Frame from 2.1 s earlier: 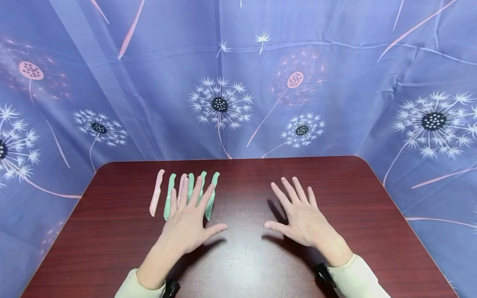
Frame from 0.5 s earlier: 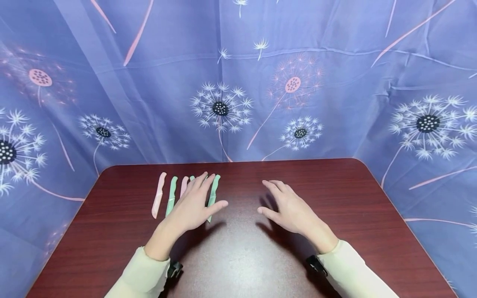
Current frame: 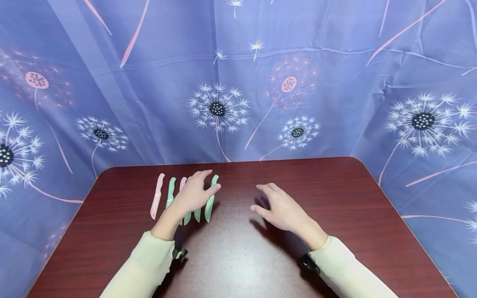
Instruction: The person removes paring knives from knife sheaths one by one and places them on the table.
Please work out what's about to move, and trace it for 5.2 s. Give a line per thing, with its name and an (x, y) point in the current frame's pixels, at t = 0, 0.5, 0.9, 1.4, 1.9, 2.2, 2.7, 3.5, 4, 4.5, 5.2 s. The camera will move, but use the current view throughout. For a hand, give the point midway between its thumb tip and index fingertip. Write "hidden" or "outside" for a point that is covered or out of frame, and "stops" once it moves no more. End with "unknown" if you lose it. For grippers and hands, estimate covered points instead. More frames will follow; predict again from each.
green paring knife: (214, 181) (214, 181) (214, 181) (216, 183) (218, 186) (218, 186) (219, 186) (222, 180) (223, 177) (228, 179) (233, 188)
green knife sheath: (209, 208) (209, 208) (209, 208) (210, 208) (212, 211) (211, 211) (219, 209) (230, 204) (240, 197) (249, 193) (259, 189)
left hand: (218, 177) (218, 174) (218, 176) (220, 182) (219, 184) (220, 185) (223, 179) (222, 173) (221, 170) (225, 174) (234, 184)
right hand: (257, 196) (252, 196) (248, 197) (243, 198) (240, 201) (238, 201) (233, 200) (231, 204) (241, 196) (251, 191) (261, 189)

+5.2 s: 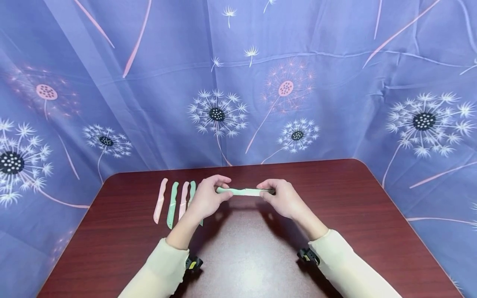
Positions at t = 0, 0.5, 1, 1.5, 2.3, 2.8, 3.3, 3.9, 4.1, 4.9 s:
right hand: (261, 192) (261, 191) (262, 187) (262, 188) (263, 186) (264, 185) stops

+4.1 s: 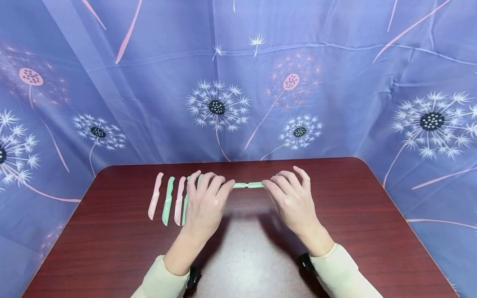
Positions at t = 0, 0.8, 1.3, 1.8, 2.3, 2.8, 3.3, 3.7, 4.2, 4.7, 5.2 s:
green knife sheath: (256, 185) (257, 184) (258, 185) (259, 183) (259, 183) (258, 184) (258, 184) (260, 183) (259, 183) (262, 183) (265, 180)
left hand: (232, 182) (232, 182) (232, 182) (230, 182) (229, 181) (228, 181) (228, 182) (226, 180) (226, 180) stops

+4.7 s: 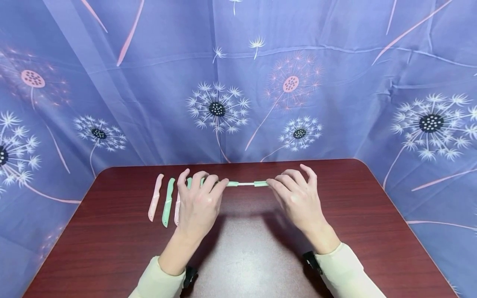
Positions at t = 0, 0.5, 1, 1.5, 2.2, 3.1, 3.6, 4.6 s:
green paring knife: (234, 184) (232, 183) (232, 182) (234, 181) (249, 177) (263, 172) (269, 177) (272, 181)
green knife sheath: (262, 184) (265, 181) (269, 178) (276, 175) (284, 170) (285, 170) (283, 176) (281, 183)
left hand: (225, 181) (222, 181) (223, 181) (226, 182) (246, 179) (266, 177) (271, 180) (275, 185)
right hand: (272, 182) (276, 180) (278, 179) (285, 176) (290, 173) (288, 174) (285, 176) (283, 183)

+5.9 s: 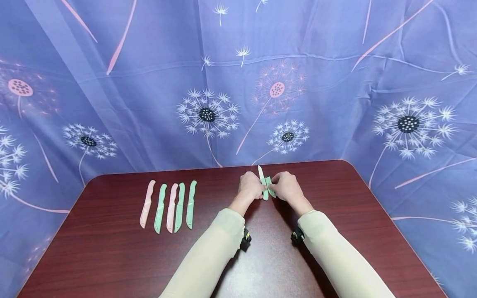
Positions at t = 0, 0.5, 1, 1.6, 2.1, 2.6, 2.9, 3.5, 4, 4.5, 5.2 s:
left hand: (267, 188) (267, 186) (261, 180) (247, 178) (234, 179) (213, 179) (201, 178) (199, 183) stops
right hand: (274, 185) (274, 184) (275, 181) (267, 181) (259, 185) (247, 193) (237, 199) (226, 203) (221, 204) (218, 203) (212, 207)

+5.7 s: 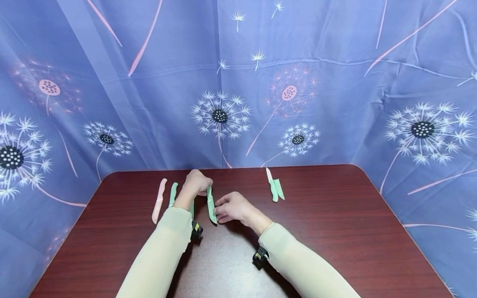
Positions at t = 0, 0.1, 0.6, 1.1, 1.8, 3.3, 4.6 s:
green paring knife: (209, 193) (209, 193) (210, 190) (213, 187) (217, 185) (226, 186) (233, 195)
green knife sheath: (212, 213) (212, 213) (213, 211) (215, 211) (222, 211) (250, 206) (257, 198)
left hand: (210, 184) (210, 184) (213, 184) (215, 180) (218, 178) (230, 184) (238, 195)
right hand: (216, 210) (216, 210) (216, 211) (218, 210) (226, 208) (250, 204) (259, 199)

